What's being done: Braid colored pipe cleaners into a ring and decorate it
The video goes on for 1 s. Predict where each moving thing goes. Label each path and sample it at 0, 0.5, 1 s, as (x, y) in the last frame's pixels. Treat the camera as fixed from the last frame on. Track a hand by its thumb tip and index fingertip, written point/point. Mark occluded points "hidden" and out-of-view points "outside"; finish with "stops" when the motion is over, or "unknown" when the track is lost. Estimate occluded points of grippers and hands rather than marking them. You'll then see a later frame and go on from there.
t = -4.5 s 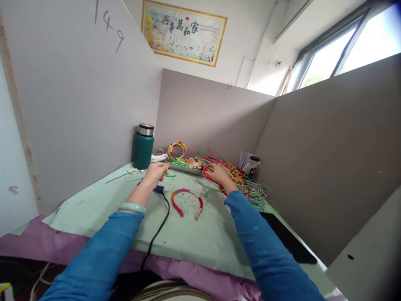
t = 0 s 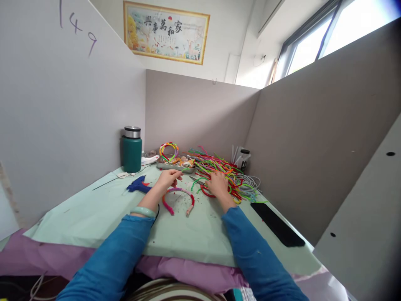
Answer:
right hand: (205, 179)/(206, 177) (192, 177)/(191, 180) (190, 179)/(188, 181)

